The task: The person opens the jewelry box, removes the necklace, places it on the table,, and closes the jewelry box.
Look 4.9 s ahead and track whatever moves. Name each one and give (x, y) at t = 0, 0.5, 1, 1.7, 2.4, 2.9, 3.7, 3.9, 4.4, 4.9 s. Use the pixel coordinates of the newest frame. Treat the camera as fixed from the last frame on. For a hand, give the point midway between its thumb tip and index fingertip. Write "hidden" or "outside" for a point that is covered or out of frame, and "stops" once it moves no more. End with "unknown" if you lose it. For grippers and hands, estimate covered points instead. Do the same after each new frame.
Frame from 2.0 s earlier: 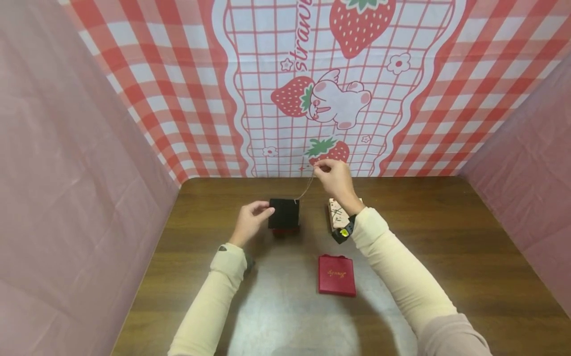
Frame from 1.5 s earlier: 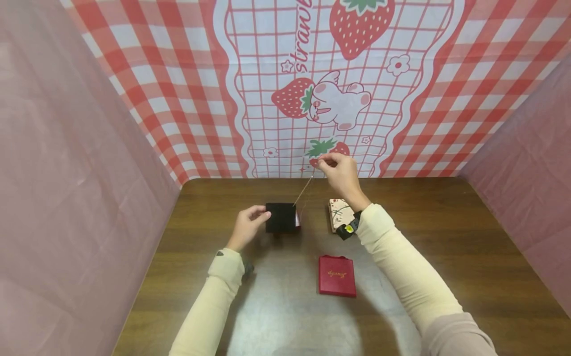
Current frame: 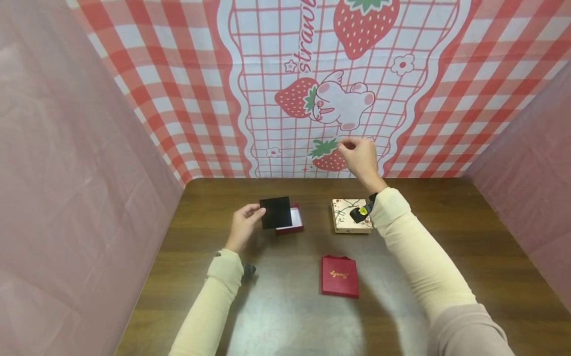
thin chain necklace with pendant: (328, 175) (327, 186) (324, 183) (324, 179) (315, 180) (312, 201) (313, 212) (314, 214) stops
right hand: (344, 144) (340, 152) (338, 152) (336, 152) (328, 164) (321, 206) (319, 234) (319, 237) (320, 244) (318, 252)

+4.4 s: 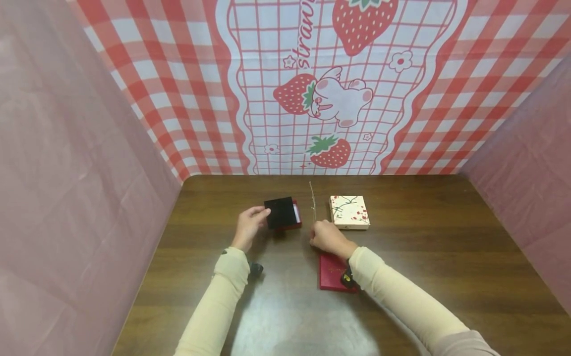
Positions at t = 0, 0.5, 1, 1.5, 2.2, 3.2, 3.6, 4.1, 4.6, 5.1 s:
right hand: (319, 241) (317, 248) (311, 247) (308, 235) (306, 216) (302, 205) stops

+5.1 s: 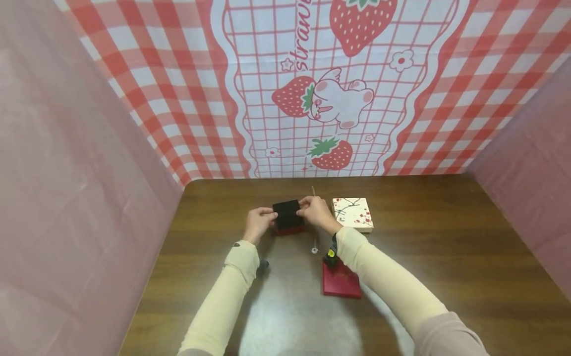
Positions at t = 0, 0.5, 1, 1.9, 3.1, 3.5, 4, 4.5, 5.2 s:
left hand: (281, 212) (282, 213) (281, 214) (287, 219) (289, 222) (289, 222) (289, 222) (289, 223) (287, 214)
right hand: (303, 208) (303, 209) (302, 210) (300, 216) (301, 225) (301, 226) (301, 224) (301, 224) (306, 217)

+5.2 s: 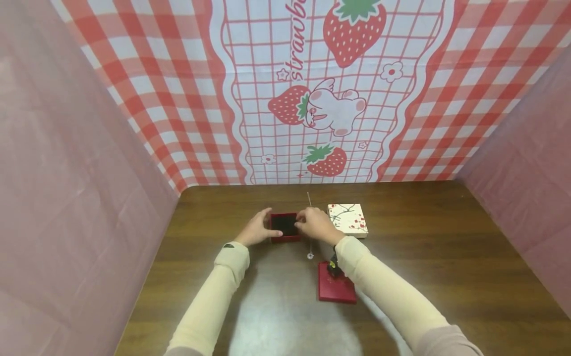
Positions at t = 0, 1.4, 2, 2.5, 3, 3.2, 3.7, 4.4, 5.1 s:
red jewelry box lid: (336, 284) (336, 284) (336, 284) (334, 281) (334, 280) (334, 279) (333, 279) (332, 276) (328, 268)
right hand: (301, 222) (319, 246) (330, 265) (334, 273) (335, 280) (336, 280) (336, 279) (335, 277) (332, 269)

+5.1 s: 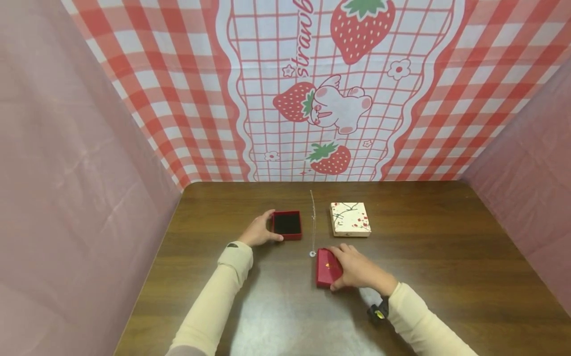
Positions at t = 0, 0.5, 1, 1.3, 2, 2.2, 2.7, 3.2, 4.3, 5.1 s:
red jewelry box lid: (331, 267) (327, 259) (323, 245) (320, 238) (305, 226) (301, 224) (294, 219) (291, 219) (286, 220) (286, 221)
right hand: (334, 268) (331, 259) (325, 247) (322, 238) (309, 226) (305, 224) (297, 220) (295, 219) (290, 220) (290, 222)

